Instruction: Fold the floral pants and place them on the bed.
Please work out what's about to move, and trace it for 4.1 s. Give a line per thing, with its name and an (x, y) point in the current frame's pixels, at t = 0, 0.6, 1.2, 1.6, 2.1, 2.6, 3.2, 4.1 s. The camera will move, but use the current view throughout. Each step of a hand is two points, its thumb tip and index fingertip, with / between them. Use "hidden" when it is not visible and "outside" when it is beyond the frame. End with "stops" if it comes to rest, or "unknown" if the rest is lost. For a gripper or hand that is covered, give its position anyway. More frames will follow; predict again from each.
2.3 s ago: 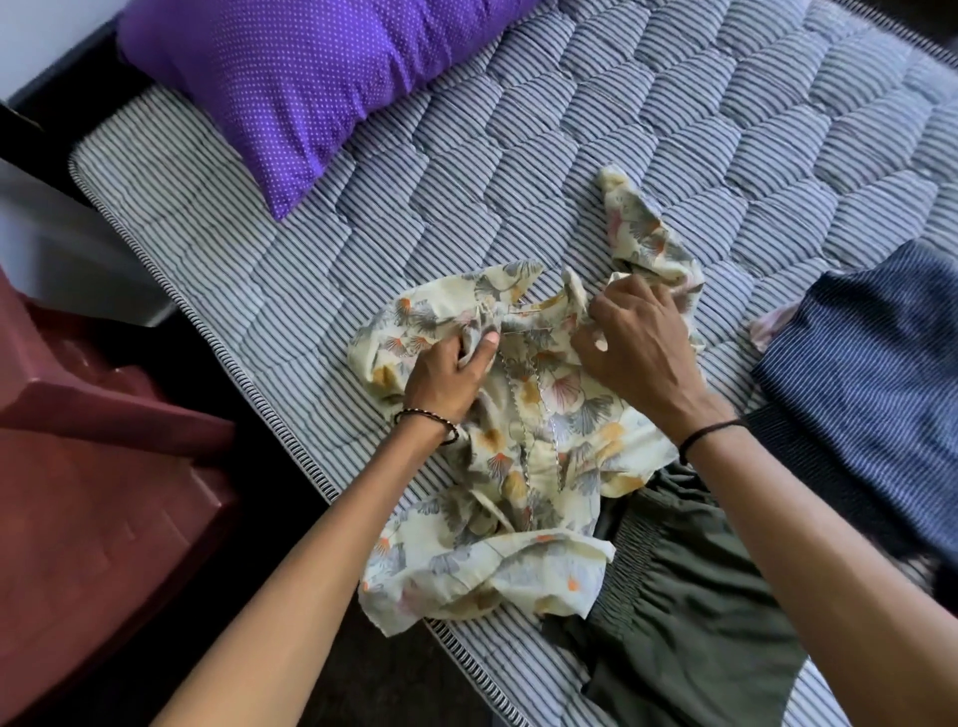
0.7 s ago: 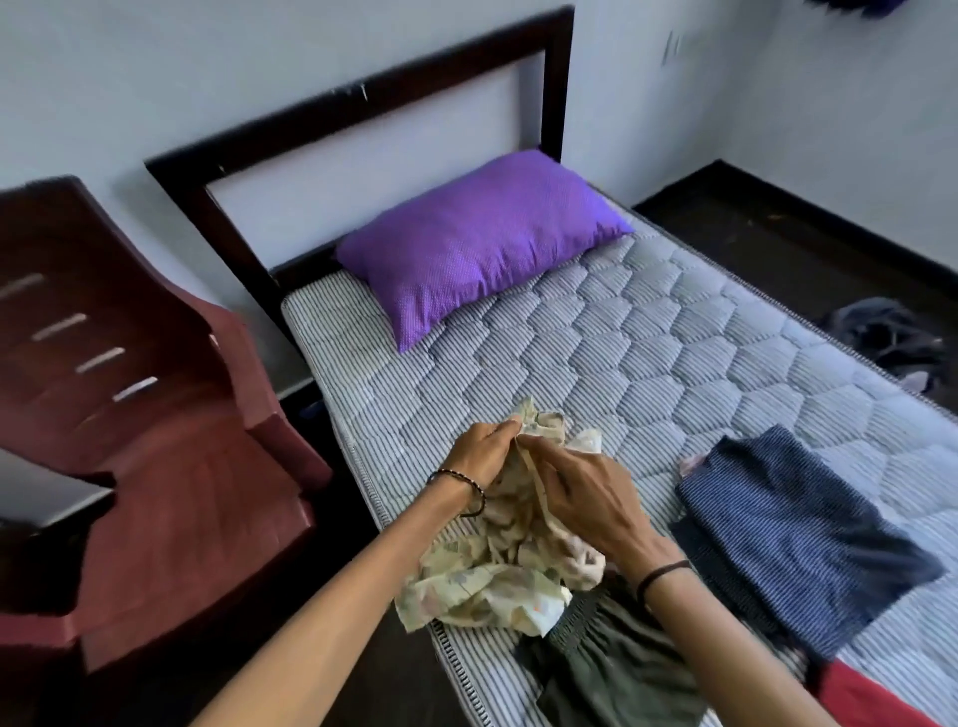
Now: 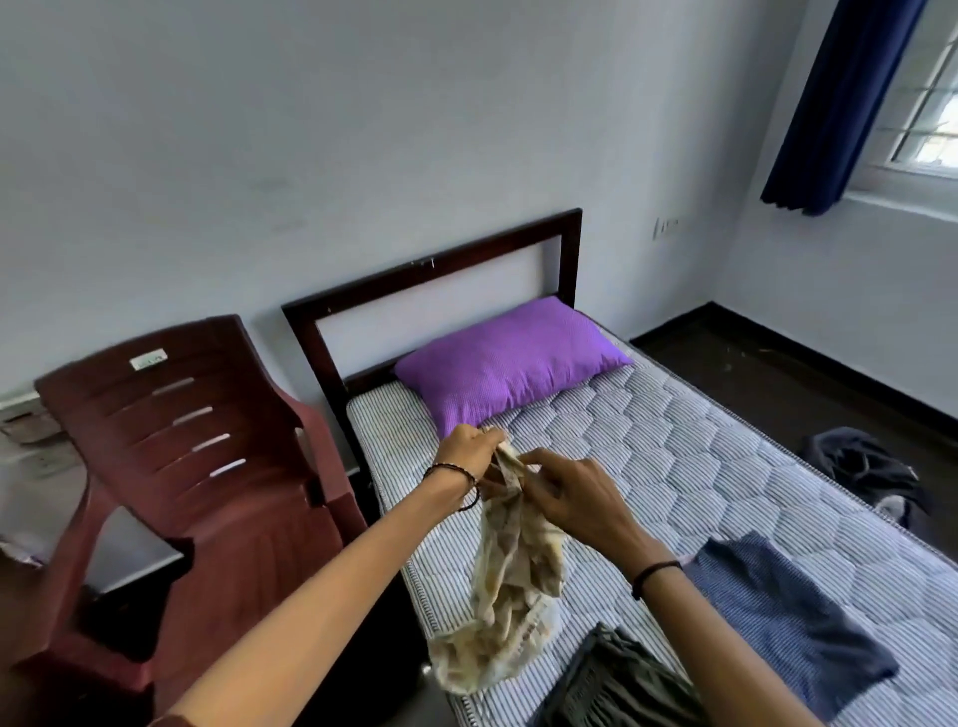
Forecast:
cream floral pants: (509, 570) (511, 477) (428, 456) (401, 414) (400, 373) (387, 410) (412, 429) (457, 458)
left hand: (507, 437)/(495, 468) (476, 331)/(495, 328) (431, 299)/(450, 290) (376, 276)/(391, 273) (393, 265)/(375, 272) (418, 345)/(420, 324) (463, 350)/(455, 338) (506, 364)/(506, 355)
right hand: (524, 476)/(518, 462) (488, 368)/(503, 347) (461, 324)/(480, 336) (454, 361)/(481, 359) (498, 368)/(493, 365) (525, 381)/(510, 382) (496, 408)/(505, 377) (499, 435)/(509, 440)

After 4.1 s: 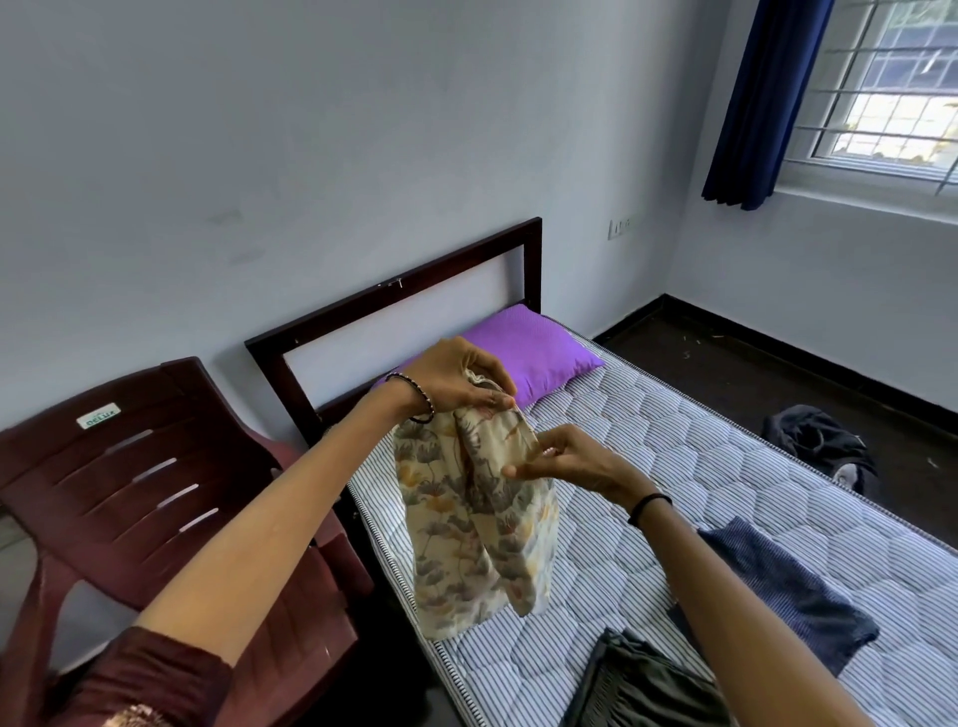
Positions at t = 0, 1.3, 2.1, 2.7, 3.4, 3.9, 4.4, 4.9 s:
cream floral pants: (472, 502) (488, 394) (469, 404) (486, 415) (482, 427) (463, 424) (446, 416) (451, 440)
left hand: (512, 403)/(510, 392) (455, 329)/(461, 299) (446, 306)/(449, 303) (508, 272)/(499, 286) (485, 271)/(477, 288) (456, 301)/(447, 314) (404, 292)/(401, 311) (419, 324)/(415, 348)
right hand: (510, 473)/(519, 475) (599, 346)/(582, 344) (592, 388)/(593, 394) (582, 476)/(570, 469) (577, 490)/(580, 485) (608, 481)/(611, 491) (654, 438)/(641, 437) (657, 403)/(650, 427)

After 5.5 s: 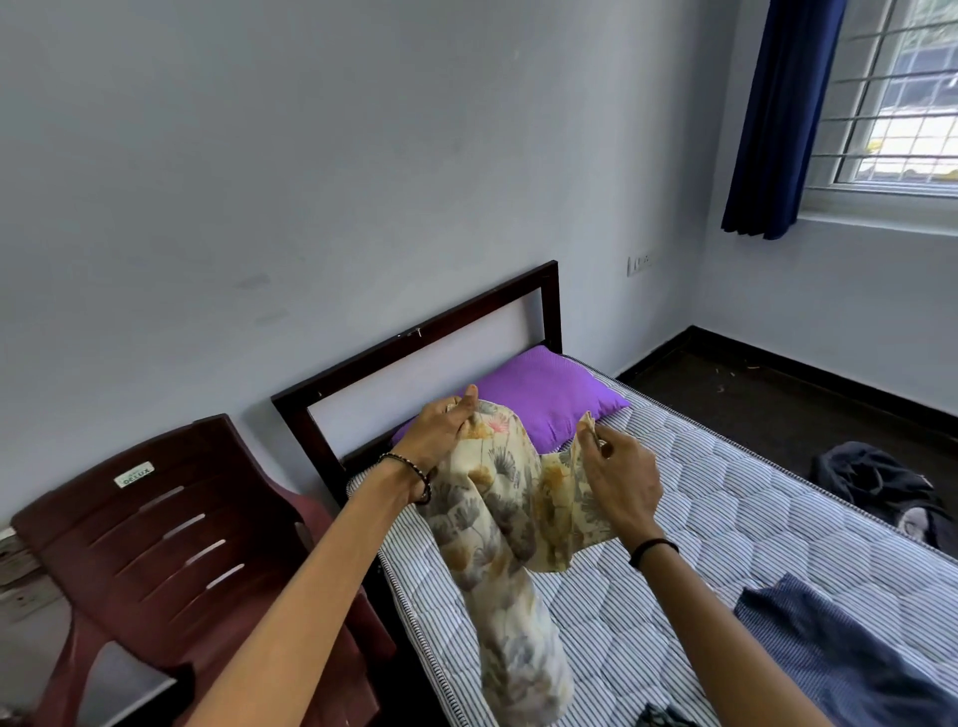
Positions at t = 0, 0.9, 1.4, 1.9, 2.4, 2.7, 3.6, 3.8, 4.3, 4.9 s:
cream floral pants: (497, 532) (489, 557) (482, 578) (463, 549) (497, 541) (484, 565) (492, 567) (488, 572) (486, 597) (486, 592)
left hand: (478, 387)/(464, 425) (512, 405)/(515, 433) (513, 432)/(520, 439) (476, 420)/(459, 439) (501, 443)/(491, 435) (532, 490)/(514, 459) (515, 488)/(511, 471) (515, 493)/(517, 473) (509, 490)/(509, 473) (502, 493)/(500, 461)
right hand: (585, 420)/(587, 455) (530, 475)/(529, 457) (516, 507)/(518, 481) (549, 473)/(574, 466) (535, 469)/(537, 459) (523, 468)/(519, 458) (562, 510)/(560, 514) (568, 531)/(561, 532) (580, 532)/(574, 534) (573, 536)/(567, 537)

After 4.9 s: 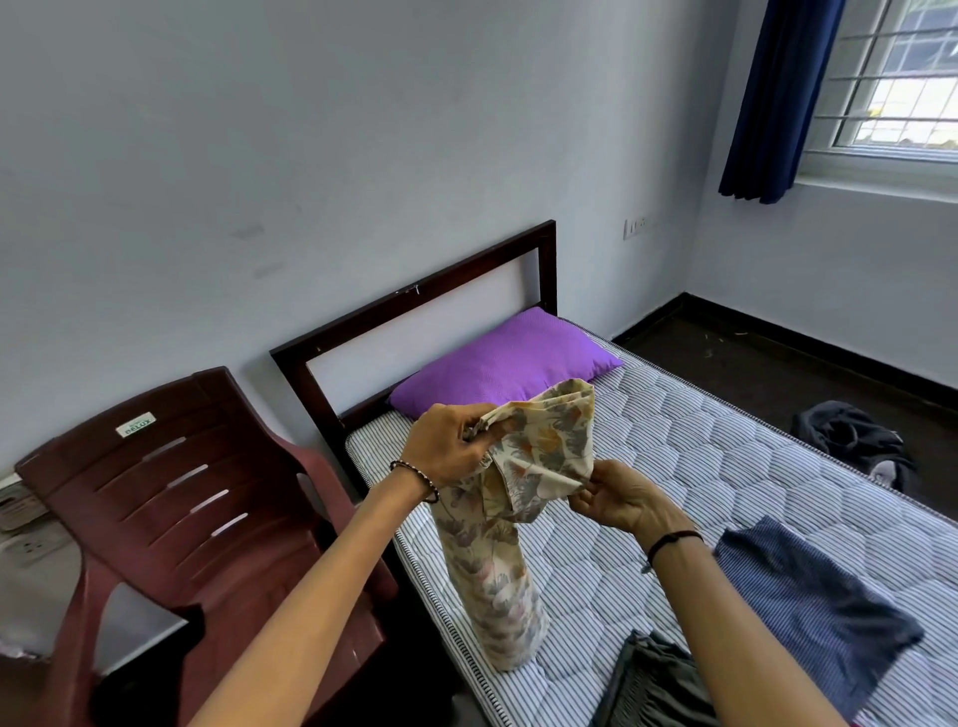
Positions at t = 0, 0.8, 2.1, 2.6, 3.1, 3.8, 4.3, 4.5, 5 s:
cream floral pants: (494, 517) (496, 514) (484, 539) (486, 535) (487, 536) (486, 547) (479, 514) (483, 497) (501, 485)
left hand: (511, 423)/(509, 396) (516, 417)/(512, 411) (511, 466)/(503, 468) (520, 424)/(518, 429) (519, 429)/(522, 423) (505, 451)/(506, 439) (479, 424)/(472, 422) (483, 404)/(470, 384) (480, 399)/(502, 399)
right hand: (574, 471)/(569, 471) (604, 436)/(604, 440) (553, 439)/(560, 443) (532, 432)/(537, 425) (545, 413)/(528, 410) (550, 490)/(545, 469) (572, 409)/(571, 402) (576, 369)/(578, 363) (571, 339)/(575, 337)

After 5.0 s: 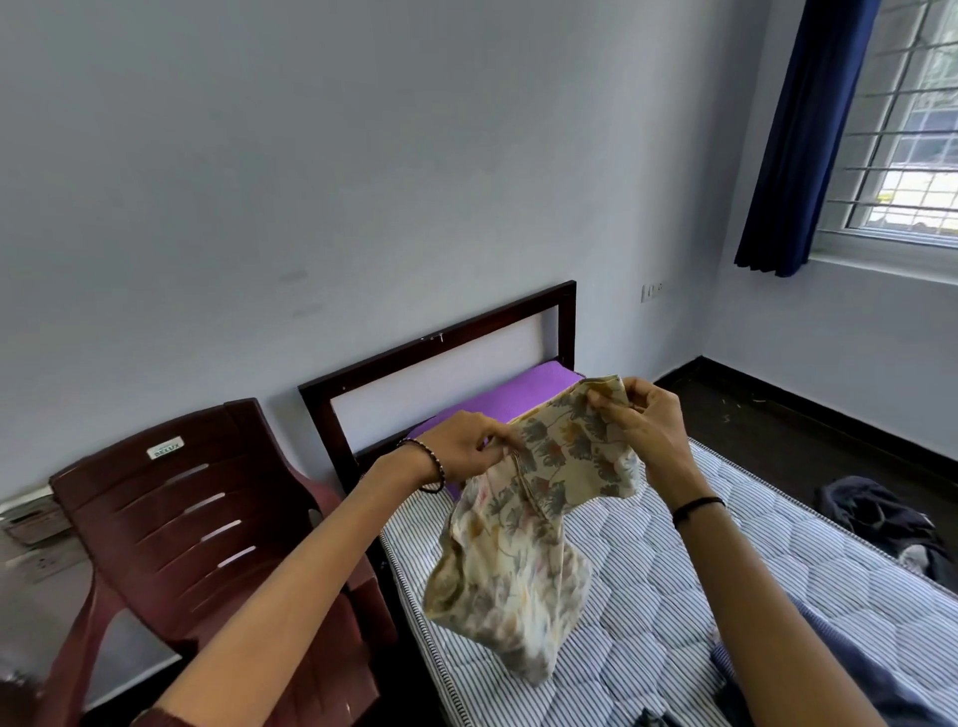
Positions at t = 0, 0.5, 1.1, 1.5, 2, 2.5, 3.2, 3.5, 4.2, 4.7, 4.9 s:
cream floral pants: (516, 532) (493, 500) (523, 506) (546, 505) (557, 538) (589, 514) (575, 508) (543, 593) (537, 621) (544, 639) (542, 640)
left hand: (501, 446)/(522, 447) (467, 406)/(476, 405) (508, 394)/(502, 402) (487, 406)/(475, 395) (509, 448)/(515, 435) (570, 405)/(575, 392) (484, 510)/(493, 506) (432, 628)/(449, 622) (451, 695)/(436, 687) (463, 726)/(456, 725) (482, 704)/(466, 711)
right hand: (590, 394)/(594, 393) (564, 417)/(569, 398) (538, 449)/(550, 439) (565, 417)/(567, 422) (568, 427)/(576, 415) (650, 423)/(635, 418) (539, 558)/(557, 565) (491, 671)/(509, 672) outside (547, 687)/(542, 687) (576, 652)/(570, 653)

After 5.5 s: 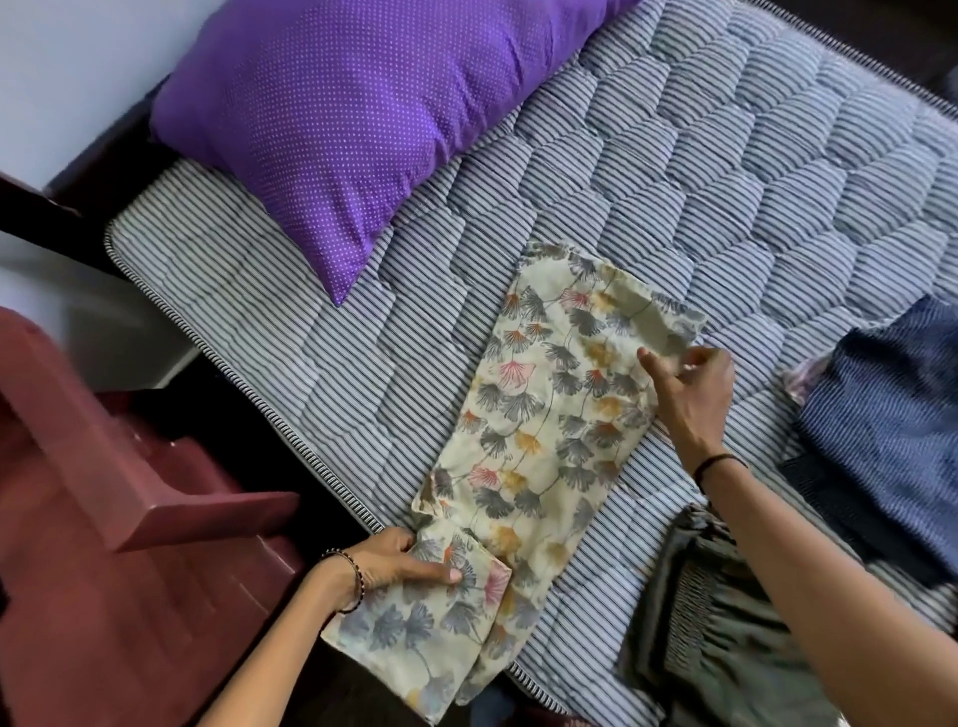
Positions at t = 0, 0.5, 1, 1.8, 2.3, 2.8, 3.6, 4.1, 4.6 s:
cream floral pants: (531, 450) (536, 447) (577, 404) (622, 369) (622, 372) (618, 372) (621, 366) stops
left hand: (457, 582)/(451, 558) (458, 577)/(456, 551) (483, 492)/(484, 458) (569, 357)/(558, 344) (617, 296)/(600, 267) (674, 246)/(653, 232) (699, 237)/(699, 225) (684, 220)/(683, 206) (714, 173)/(692, 202)
right hand: (641, 354)/(681, 361) (639, 337)/(654, 337) (732, 283)/(726, 281) (781, 284)/(782, 275) (784, 275)/(783, 272) (793, 275)/(808, 278) (752, 213)/(719, 257) (787, 178)/(774, 202) (718, 224)/(729, 223)

